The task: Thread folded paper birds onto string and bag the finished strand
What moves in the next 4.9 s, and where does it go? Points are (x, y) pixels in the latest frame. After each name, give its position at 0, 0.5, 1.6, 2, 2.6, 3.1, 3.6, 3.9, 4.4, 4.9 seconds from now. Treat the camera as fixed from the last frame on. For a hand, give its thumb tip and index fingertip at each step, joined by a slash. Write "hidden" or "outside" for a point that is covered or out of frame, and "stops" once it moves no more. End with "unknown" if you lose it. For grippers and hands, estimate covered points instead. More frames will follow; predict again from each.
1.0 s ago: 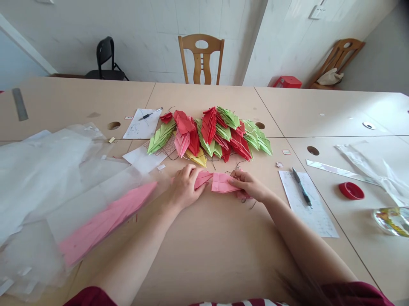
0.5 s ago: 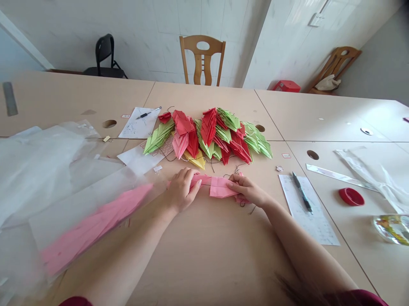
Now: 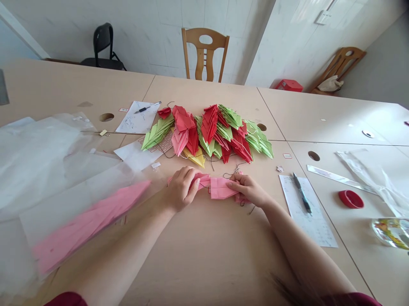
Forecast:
long stack of pink folded papers: (210, 184) (209, 185) (208, 188) (208, 193) (209, 191) (207, 185) (208, 181) (208, 182) (206, 185) (205, 188)
left hand: (198, 180)/(203, 177) (202, 184)/(206, 181) (210, 196)/(209, 172) (209, 210)/(211, 180) (211, 205)/(209, 177) (214, 199)/(205, 169) (212, 193)/(201, 162) (210, 190)/(202, 166) (214, 193)/(201, 164) (206, 192)/(208, 171)
right hand: (227, 183)/(233, 188) (229, 182)/(232, 185) (232, 181)/(225, 179) (232, 182)/(228, 181) (234, 178)/(231, 179) (231, 178)/(229, 173) (238, 172)/(236, 167) (236, 173)/(234, 169) (235, 173)/(237, 169) (227, 184)/(225, 175)

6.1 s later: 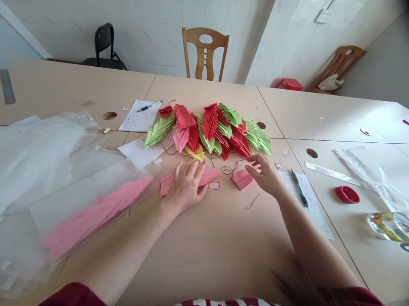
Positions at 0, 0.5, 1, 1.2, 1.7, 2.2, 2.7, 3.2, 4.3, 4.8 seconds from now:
long stack of pink folded papers: (198, 178) (184, 179) stops
pink folded paper birds on a string: (243, 178) (245, 179) (236, 189) (230, 192) (222, 181) (225, 176) (226, 185) (218, 185) (220, 180) (221, 187)
left hand: (209, 183)/(209, 160) (217, 199)/(217, 173) (219, 197)/(217, 171) (223, 197)/(221, 179) (216, 186)/(213, 191) (218, 188)/(215, 180) (216, 184)/(213, 189) (210, 179)/(212, 174) (212, 187)/(214, 184) (213, 191)/(218, 186)
right hand: (246, 167)/(247, 163) (245, 180)/(250, 165) (245, 186)/(251, 184) (242, 185)/(247, 185) (259, 163)/(262, 170) (242, 168)/(245, 175) (277, 154)/(278, 162) (241, 195)/(238, 183) (235, 182)/(233, 168) (231, 186)/(228, 186)

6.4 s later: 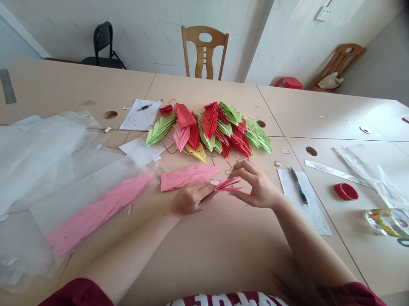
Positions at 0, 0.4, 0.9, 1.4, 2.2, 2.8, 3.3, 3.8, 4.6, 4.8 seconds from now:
pink folded paper birds on a string: (225, 185) (225, 189) (225, 191) (223, 191) (220, 190) (224, 191) (225, 191) (221, 192) (213, 189) (213, 186)
left hand: (214, 193)/(219, 191) (215, 192)/(221, 191) (214, 192)/(219, 192) (216, 190)/(219, 191) (217, 191)/(218, 194) (218, 192)/(221, 191) (215, 190)/(219, 190) (217, 190)/(221, 190) (221, 189)/(220, 189) (216, 185)/(216, 187)
right hand: (230, 191)/(228, 181) (226, 189)/(224, 189) (234, 186)/(232, 190) (230, 189)/(228, 192) (221, 193)/(219, 194) (224, 190)/(223, 191) (234, 185)/(233, 186) (228, 186)/(227, 188) (230, 187)/(228, 189) (237, 181)/(233, 181)

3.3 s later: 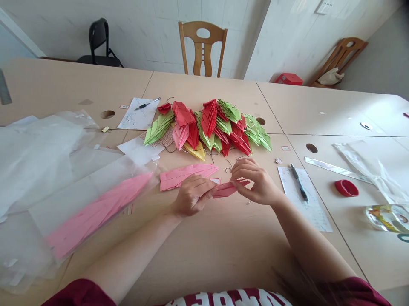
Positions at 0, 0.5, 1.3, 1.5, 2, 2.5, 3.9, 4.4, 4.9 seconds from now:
pink folded paper birds on a string: (224, 190) (220, 191) (213, 188) (213, 185) (218, 183) (222, 174) (221, 174) (221, 180) (224, 186)
left hand: (215, 189)/(218, 189) (217, 189)/(220, 189) (220, 188)/(220, 188) (216, 184)/(216, 186) (214, 181)/(213, 183) (213, 180)/(211, 180) (211, 182)/(218, 175) (215, 185)/(217, 183) (215, 190)/(220, 189)
right hand: (234, 184)/(233, 185) (228, 185)/(227, 186) (230, 186)/(228, 188) (236, 180)/(233, 179) (234, 178)/(233, 180) (235, 179)/(234, 169) (233, 167)/(232, 167) (227, 180)/(224, 181) (224, 187)/(223, 188)

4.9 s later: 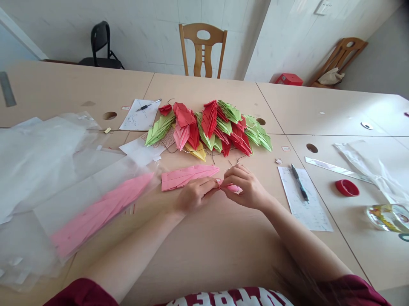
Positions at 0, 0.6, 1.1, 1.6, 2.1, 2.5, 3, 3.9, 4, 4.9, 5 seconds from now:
pink folded paper birds on a string: (224, 186) (223, 182) (217, 181) (221, 187) (219, 185) (221, 180) (217, 170) (220, 182) stops
left hand: (216, 189)/(221, 189) (216, 186)/(218, 187) (217, 186)/(218, 182) (216, 187)/(218, 190) (219, 187)/(217, 187) (213, 184)/(214, 185) (204, 177)/(211, 172) (216, 184)/(217, 181) (218, 185)/(218, 183) (213, 181)/(212, 186) (217, 184)/(215, 184)
right hand: (224, 187)/(223, 188) (232, 182)/(231, 182) (226, 183)/(226, 181) (230, 181)/(226, 185) (224, 185)/(223, 185) (235, 179)/(232, 176) (234, 179)/(229, 159) (234, 176)/(232, 177) (231, 178)/(229, 180) (236, 178)/(232, 173) (234, 177)/(232, 176)

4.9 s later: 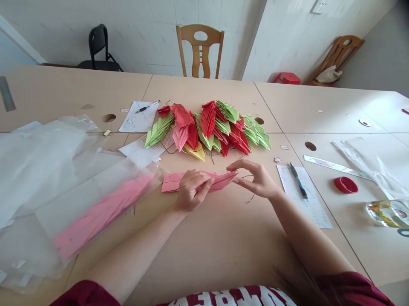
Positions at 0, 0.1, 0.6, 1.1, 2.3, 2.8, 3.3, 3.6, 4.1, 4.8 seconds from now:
pink folded paper birds on a string: (220, 180) (218, 181) (219, 189) (217, 183) (221, 182) (220, 189) (226, 180) (224, 186) (227, 186) (230, 184)
left hand: (213, 181)/(212, 185) (216, 184)/(214, 184) (219, 188)/(218, 190) (217, 185)/(214, 187) (217, 185)/(215, 186) (219, 189)/(217, 192) (217, 187)/(216, 189) (217, 188)/(219, 186) (217, 188)/(220, 188) (217, 189)/(220, 191)
right hand: (235, 177)/(231, 172) (233, 176)/(231, 175) (225, 186)/(224, 187) (233, 178)/(231, 179) (233, 181)/(231, 182) (224, 190)/(222, 191) (230, 185)/(227, 178) (229, 183)/(227, 185) (226, 186)/(225, 186) (238, 181)/(237, 182)

